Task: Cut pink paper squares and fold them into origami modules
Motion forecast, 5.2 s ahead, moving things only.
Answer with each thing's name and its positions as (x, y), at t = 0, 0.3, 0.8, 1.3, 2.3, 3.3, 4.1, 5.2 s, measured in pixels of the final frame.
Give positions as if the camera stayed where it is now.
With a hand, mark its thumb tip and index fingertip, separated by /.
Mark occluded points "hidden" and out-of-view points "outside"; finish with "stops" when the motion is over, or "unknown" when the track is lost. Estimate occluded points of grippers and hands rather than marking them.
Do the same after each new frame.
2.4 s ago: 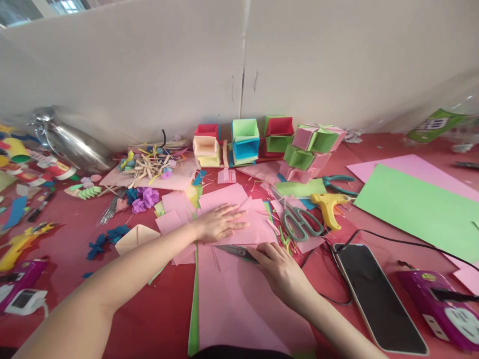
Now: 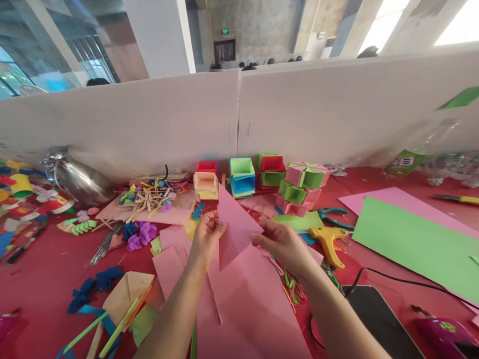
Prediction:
pink paper square: (235, 227) (245, 222) (235, 249) (230, 271) (234, 275) (239, 275) stops
left hand: (226, 220)/(219, 212) (255, 251)/(232, 209) (224, 250)/(222, 240) (215, 271)/(206, 240) (232, 301)/(237, 272) (244, 327)/(249, 284) (245, 330)/(247, 284) unknown
right hand: (251, 231)/(251, 234) (249, 225)/(256, 235) (263, 249)/(274, 261) (251, 290)/(237, 281) (258, 273)/(255, 254) (262, 276)/(253, 270) (262, 278)/(253, 268) (263, 275)/(257, 263)

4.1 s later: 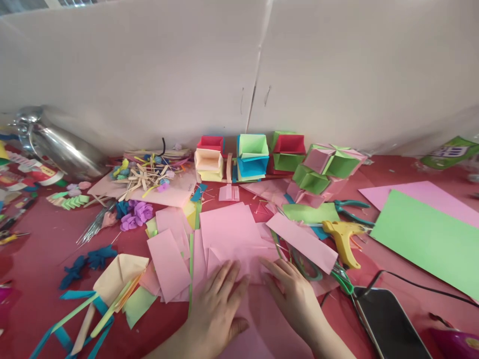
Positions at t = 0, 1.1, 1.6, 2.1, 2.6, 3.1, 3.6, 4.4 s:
right hand: (267, 273)/(258, 260) (268, 269)/(262, 255) (271, 268)/(263, 254) (270, 270)/(262, 257) (272, 270)/(262, 256) (271, 269)/(262, 257) (271, 267)/(263, 255) (265, 284)/(255, 270)

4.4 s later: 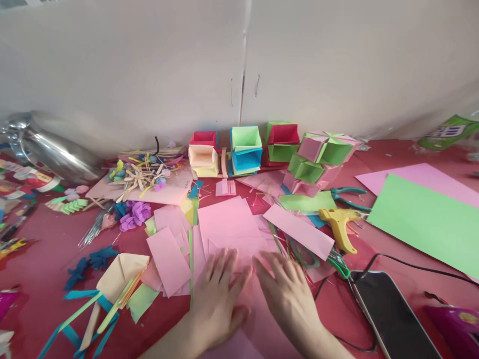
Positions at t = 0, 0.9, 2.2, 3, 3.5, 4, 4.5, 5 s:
pink paper square: (241, 262) (235, 272) (249, 204) (257, 245) (257, 254) (272, 230) (272, 221) (250, 227)
left hand: (246, 306)/(251, 267) (226, 315)/(223, 271) (233, 200)/(229, 186) (253, 223)/(248, 232) (253, 222)/(243, 238) (259, 228)/(250, 243) (261, 239)/(248, 249) (237, 214)/(240, 223)
right hand: (263, 273)/(254, 260) (240, 290)/(235, 270) (260, 204)/(267, 213) (274, 206)/(278, 222) (272, 210)/(267, 216) (285, 203)/(286, 209) (287, 201)/(290, 209) (262, 209)/(262, 213)

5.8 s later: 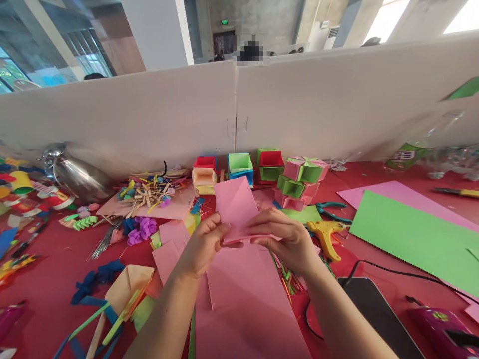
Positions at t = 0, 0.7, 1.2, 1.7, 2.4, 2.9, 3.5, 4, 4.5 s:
pink paper square: (237, 210) (244, 210) (244, 216) (250, 218) (241, 209) (247, 200) (244, 204) (248, 227) (246, 224)
left hand: (234, 223)/(240, 219) (242, 223)/(251, 223) (235, 219)/(240, 230) (247, 231)/(250, 229) (248, 226)/(243, 223) (242, 224)/(225, 213) (238, 221)/(233, 211) (236, 223)/(236, 235) (234, 223)/(231, 238)
right hand: (252, 238)/(246, 236) (255, 220)/(259, 201) (254, 221)/(254, 222) (256, 217)/(256, 224) (252, 225)/(251, 221) (258, 216)/(261, 218) (255, 220)/(257, 220) (258, 224)/(251, 225) (258, 224)/(248, 222)

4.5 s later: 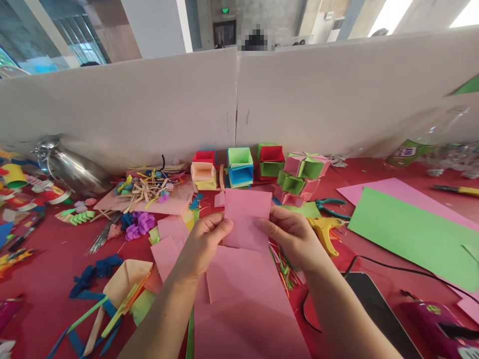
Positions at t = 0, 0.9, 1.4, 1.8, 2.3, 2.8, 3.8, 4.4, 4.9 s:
pink paper square: (246, 219) (239, 221) (249, 237) (251, 243) (249, 238) (255, 242) (247, 239) (237, 228) (250, 231)
right hand: (258, 220)/(249, 217) (265, 228)/(241, 221) (257, 231)/(254, 230) (261, 228)/(262, 235) (260, 224)/(259, 229) (257, 226)/(262, 235) (257, 231)/(249, 237) (263, 231)/(241, 225) (259, 222)/(259, 228)

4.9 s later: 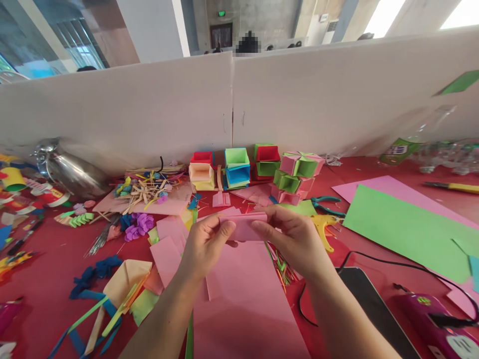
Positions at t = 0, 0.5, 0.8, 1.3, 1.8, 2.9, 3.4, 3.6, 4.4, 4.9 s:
pink paper square: (245, 226) (245, 239) (247, 246) (244, 249) (231, 238) (251, 247) (255, 244) (264, 248) (259, 262) (247, 248)
left hand: (235, 220)/(239, 230) (239, 227)/(242, 237) (246, 236)/(248, 240) (241, 233)/(241, 233) (237, 235)/(253, 228) (262, 255)/(270, 267) (270, 253)/(264, 259) (276, 256)/(272, 263) (262, 244)/(259, 260) (237, 227)/(225, 251)
right hand: (253, 218)/(254, 224) (256, 225)/(261, 240) (254, 235)/(257, 248) (252, 232)/(258, 249) (247, 235)/(249, 249) (268, 237)/(264, 246) (267, 227)/(269, 240) (272, 227)/(281, 244) (260, 237)/(259, 250) (256, 226)/(261, 246)

